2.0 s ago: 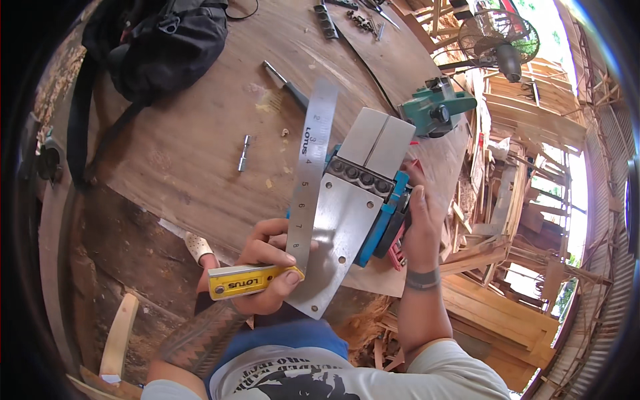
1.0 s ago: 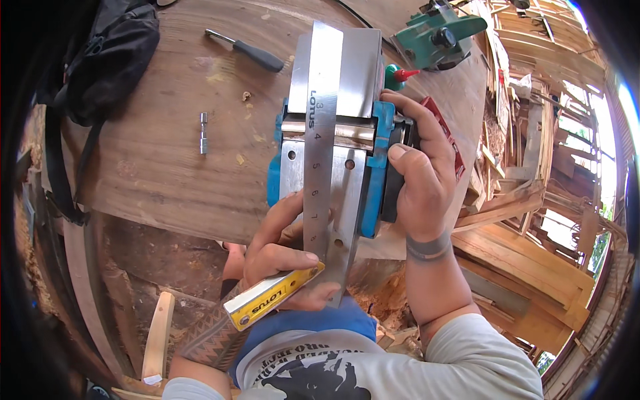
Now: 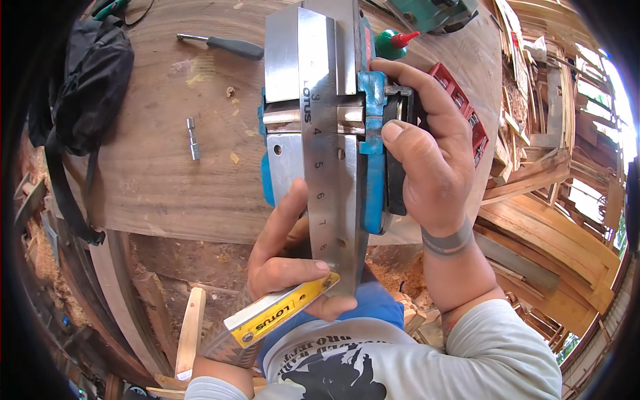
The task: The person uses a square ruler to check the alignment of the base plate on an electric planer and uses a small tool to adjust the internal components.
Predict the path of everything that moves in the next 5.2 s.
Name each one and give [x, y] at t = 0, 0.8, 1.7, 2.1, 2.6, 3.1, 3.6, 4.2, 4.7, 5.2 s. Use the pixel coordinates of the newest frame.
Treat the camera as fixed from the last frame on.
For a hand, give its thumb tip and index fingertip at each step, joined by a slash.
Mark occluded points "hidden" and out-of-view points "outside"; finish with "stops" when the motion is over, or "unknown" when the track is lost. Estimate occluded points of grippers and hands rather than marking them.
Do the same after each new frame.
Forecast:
right hand: [391, 128]/[379, 75] [392, 130]/[380, 71] [396, 132]/[382, 70] [395, 128]/[381, 74] [391, 117]/[382, 76] [390, 114]/[383, 75] [386, 110]/[380, 74] [384, 109]/[379, 73] stops

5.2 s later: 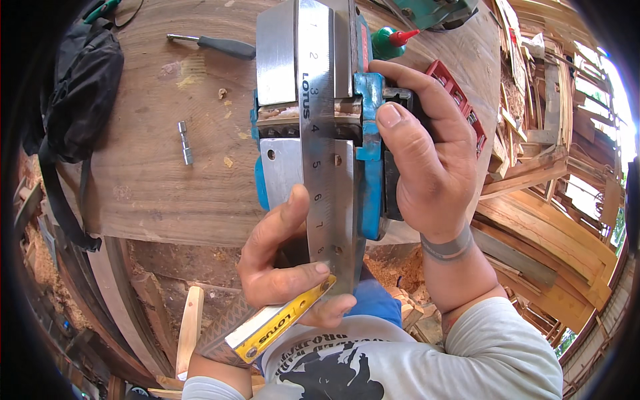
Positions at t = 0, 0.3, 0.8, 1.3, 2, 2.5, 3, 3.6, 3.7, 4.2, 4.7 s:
steel try square with yellow handle: [320, 197] [320, 196] [310, 193] [221, 199] [328, 203] [318, 224] [316, 215] [322, 225] stops
left hand: [359, 301]/[331, 274] [358, 304]/[329, 274] [349, 306]/[323, 272] [314, 313]/[273, 280] [346, 322]/[341, 293] [340, 313]/[334, 297] [328, 299]/[285, 194] [329, 302]/[301, 206] [330, 301]/[302, 207] [332, 297]/[306, 214] [325, 301]/[319, 227]
right hand: [382, 109]/[376, 73] [382, 107]/[375, 73] [386, 117]/[377, 78] [219, 60]/[239, 30] [396, 104]/[394, 74] [386, 108]/[379, 69] [396, 127]/[379, 67] stops

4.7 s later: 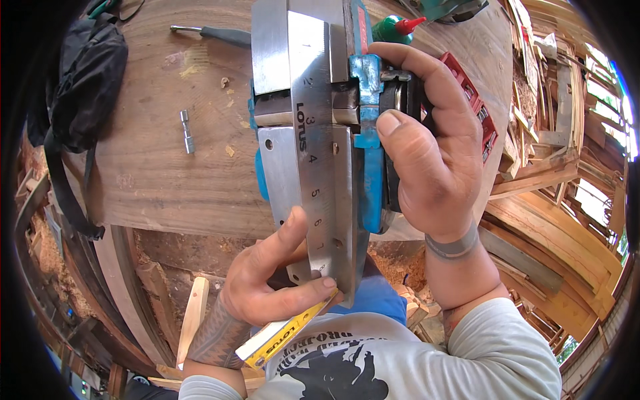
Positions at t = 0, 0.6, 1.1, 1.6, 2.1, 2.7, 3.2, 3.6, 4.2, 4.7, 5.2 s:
steel try square with yellow handle: [320, 221] [322, 220] [321, 220] [324, 224] [324, 223] [324, 224] [324, 222] [323, 220] [323, 218] [323, 216] [276, 189]
blue electric planer: [318, 134] [318, 134] [316, 134] [316, 137] [315, 135] [315, 134] [315, 133] [315, 133] [315, 131] [313, 133] [274, 157]
left hand: [322, 295]/[314, 218] [325, 291]/[331, 243] [327, 286]/[325, 222] [325, 287]/[328, 272] [329, 291]/[329, 284] [327, 289]/[332, 280] [326, 291]/[330, 280] [327, 293]/[330, 281] [329, 298]/[332, 283] [327, 298]/[328, 279] [323, 286]/[317, 280]
right hand: [394, 117]/[378, 55] [393, 109]/[380, 54] [393, 101]/[378, 54] [397, 121]/[381, 56] [391, 112]/[377, 56] [390, 109]/[378, 54] [388, 108]/[377, 53] [390, 106]/[377, 54] [387, 102]/[376, 53] [389, 105]/[375, 57] [191, 0]/outside

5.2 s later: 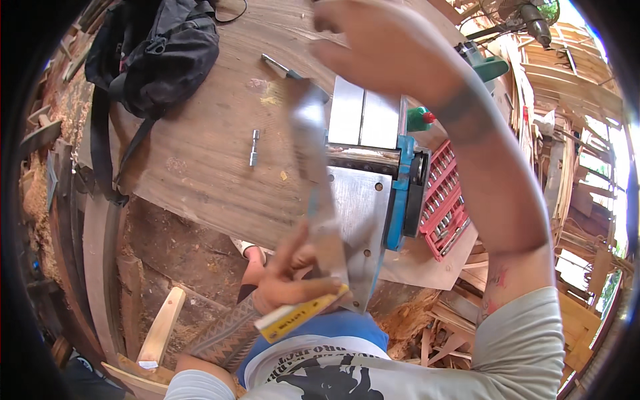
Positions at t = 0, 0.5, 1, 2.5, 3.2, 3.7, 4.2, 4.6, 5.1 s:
steel try square with yellow handle: [322, 212] [245, 178] [317, 158] [267, 200] [356, 210] [358, 214] stops
blue electric planer: [356, 182] [356, 182] [360, 183] [359, 177] [371, 176] stops
socket driver with dark grey handle: [290, 74] [316, 81] [421, 123] [445, 144] [445, 148] stops
left hand: [338, 295]/[341, 284] [328, 259]/[308, 238] [373, 248]/[374, 212] [326, 297]/[322, 280] [359, 313]/[361, 274] [358, 318]/[360, 278] [356, 319]/[359, 280] stops
right hand: [316, 53]/[328, 34] [296, 75]/[305, 65] [401, 142]/[400, 117] [419, 152]/[435, 139] [417, 179]/[432, 139] [420, 179]/[434, 138] [419, 177]/[432, 137] [423, 186]/[428, 136] [422, 186]/[427, 135]

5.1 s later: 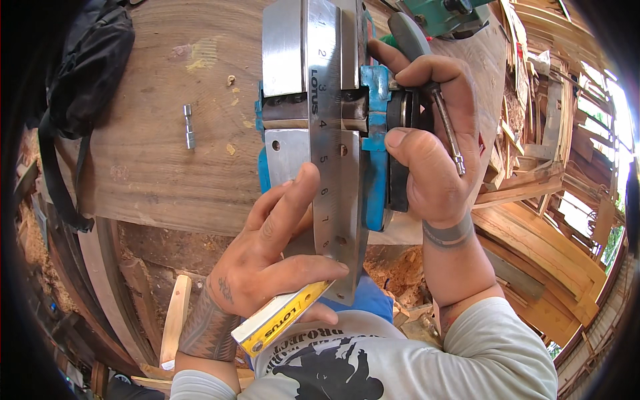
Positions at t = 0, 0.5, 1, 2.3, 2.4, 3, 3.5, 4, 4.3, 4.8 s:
right hand: [404, 140]/[404, 63] [405, 138]/[404, 65] [403, 136]/[402, 67] [402, 136]/[403, 68] [403, 136]/[404, 68] [398, 128]/[403, 67] [395, 112]/[402, 70] [392, 105]/[401, 70] stops

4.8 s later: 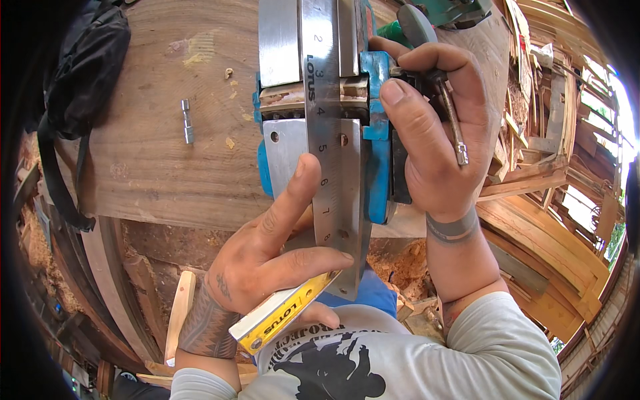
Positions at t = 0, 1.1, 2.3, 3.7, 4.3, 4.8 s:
left hand: [338, 329]/[334, 267] [339, 328]/[335, 262] [326, 269]/[344, 247] [334, 268]/[345, 247] stops
right hand: [391, 90]/[401, 58] [390, 85]/[399, 57] [405, 110]/[399, 65] [401, 115]/[399, 58] [399, 109]/[402, 54] [395, 109]/[401, 62]

